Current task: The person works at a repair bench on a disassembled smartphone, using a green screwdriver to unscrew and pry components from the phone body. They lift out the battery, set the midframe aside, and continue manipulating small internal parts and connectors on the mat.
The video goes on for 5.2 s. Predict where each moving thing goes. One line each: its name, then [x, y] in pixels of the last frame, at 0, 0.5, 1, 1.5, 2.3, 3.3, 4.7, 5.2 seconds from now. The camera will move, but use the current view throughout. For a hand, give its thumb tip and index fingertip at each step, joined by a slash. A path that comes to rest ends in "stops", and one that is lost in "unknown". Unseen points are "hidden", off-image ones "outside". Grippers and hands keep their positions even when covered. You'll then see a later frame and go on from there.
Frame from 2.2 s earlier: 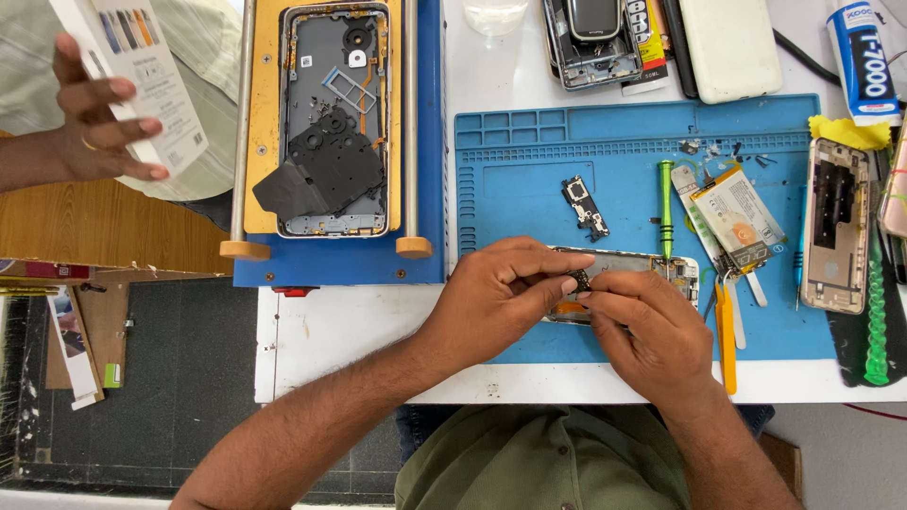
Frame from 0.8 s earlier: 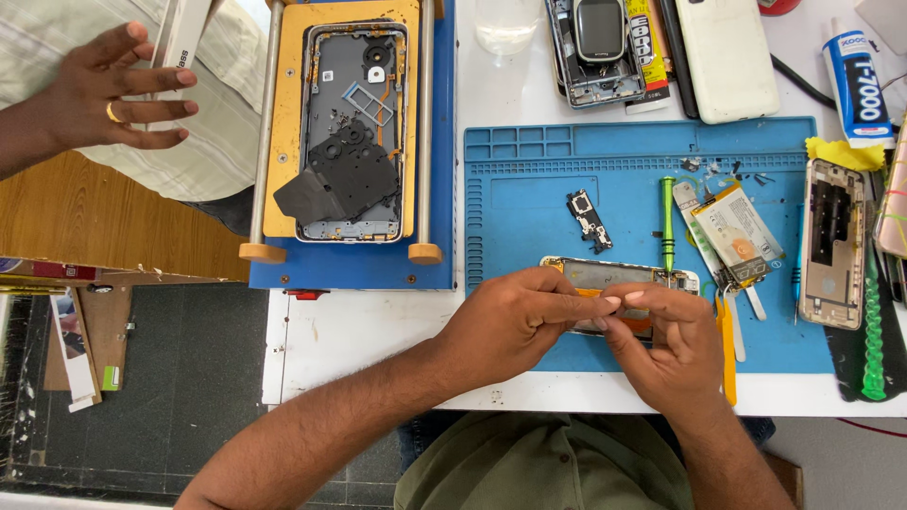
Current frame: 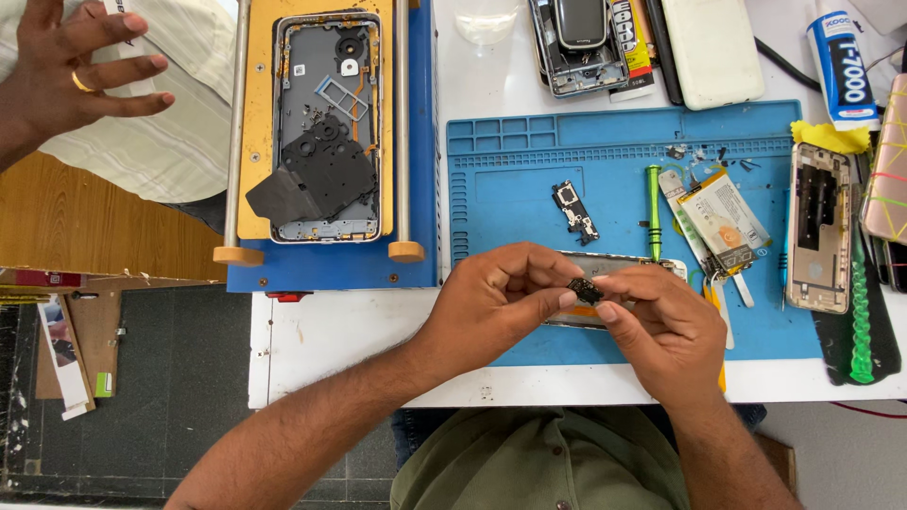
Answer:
small black circuit board: [585, 290] [592, 300] [594, 300] [590, 305] [588, 308] [584, 308] [585, 324] [586, 328]
left hand: [565, 297]/[573, 278] [570, 307]/[577, 290] [572, 309]/[583, 289] [575, 314]/[582, 295] [573, 316]/[574, 303] [561, 317]/[566, 312] [563, 325]/[567, 324] [562, 323]/[567, 327]
right hand: [607, 308]/[608, 283] [599, 311]/[602, 290] [600, 310]/[605, 289] [594, 320]/[596, 294] [596, 320]/[604, 300] [591, 326]/[607, 309] [579, 336]/[611, 315] [580, 338]/[601, 319]

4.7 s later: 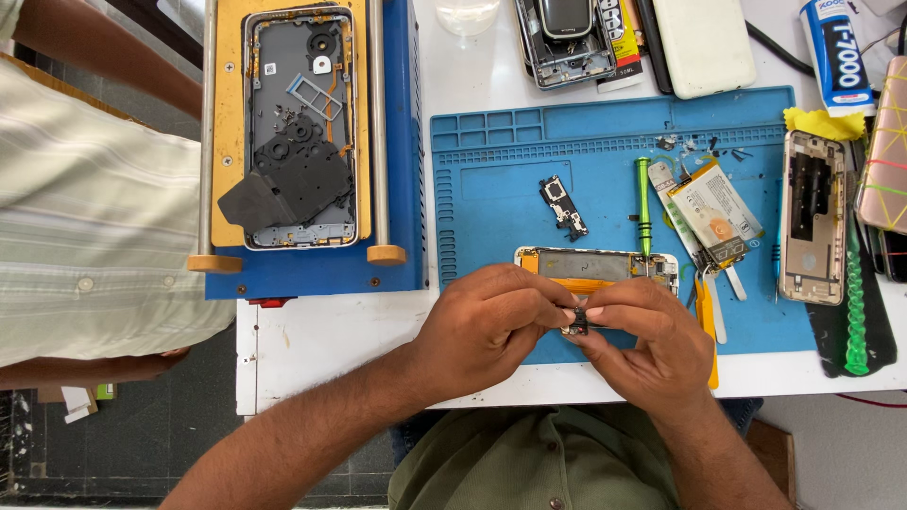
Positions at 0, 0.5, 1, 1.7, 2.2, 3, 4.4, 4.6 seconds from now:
small black circuit board: [575, 322] [576, 325] [572, 321] [572, 320] [572, 321] [569, 296] stops
left hand: [553, 323]/[556, 322] [552, 321]/[557, 326] [550, 319]/[558, 323] [549, 317]/[555, 324] [550, 317]/[559, 324] [557, 297]/[560, 307] [552, 298]/[570, 271] [554, 300]/[572, 273]
right hand: [571, 334]/[602, 312] [572, 335]/[591, 317] [575, 337]/[598, 319] [575, 333]/[592, 323] [571, 340]/[587, 299] [569, 316]/[595, 285] stops

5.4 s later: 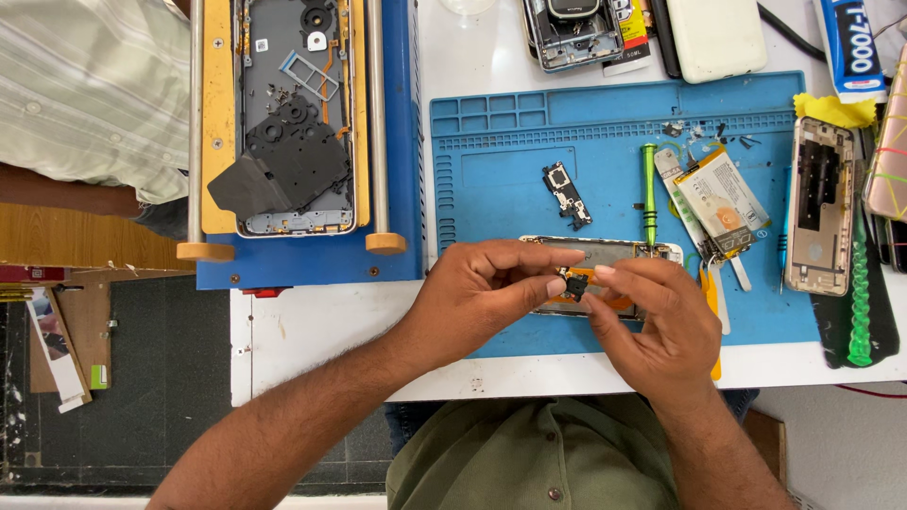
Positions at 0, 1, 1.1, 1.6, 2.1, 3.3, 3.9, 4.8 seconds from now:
left hand: [555, 287]/[577, 261] [549, 279]/[574, 260] [549, 279]/[576, 262] [554, 289]/[574, 276] [555, 281]/[567, 283] [556, 283]/[566, 290] [560, 295]/[567, 288] [562, 294]/[563, 296]
right hand: [584, 297]/[603, 271] [578, 308]/[593, 304] [579, 308]/[594, 304] [581, 309]/[599, 301] [601, 295]/[610, 280] [595, 294]/[603, 289] [595, 309]/[597, 280] [600, 302]/[601, 290]

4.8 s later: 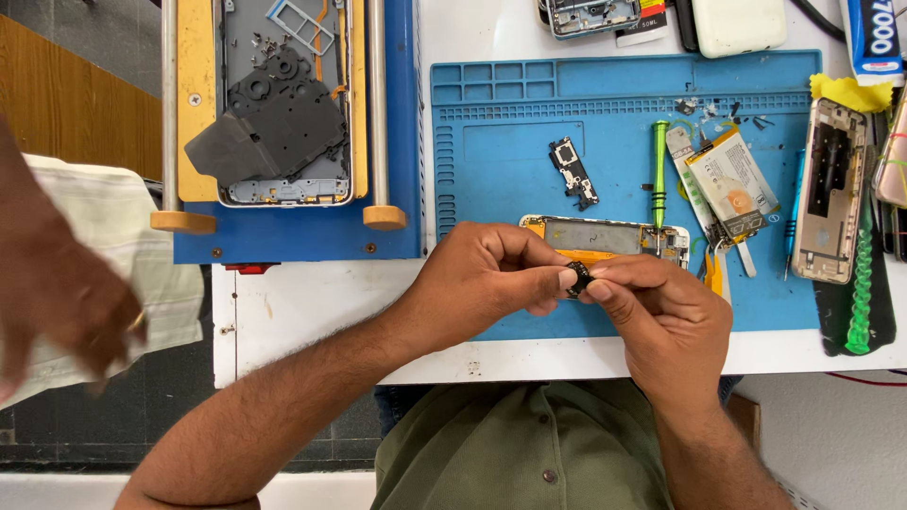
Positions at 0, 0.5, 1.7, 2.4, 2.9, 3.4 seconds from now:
left hand: [566, 277]/[564, 279] [564, 264]/[564, 275] [568, 271]/[584, 264] [560, 264]/[576, 265] [574, 292]/[587, 276] [569, 283]/[586, 265]
right hand: [601, 286]/[603, 273] [618, 285]/[608, 268] [599, 297]/[606, 298] [605, 302]/[608, 309] [605, 299]/[608, 297] [620, 291]/[618, 284]

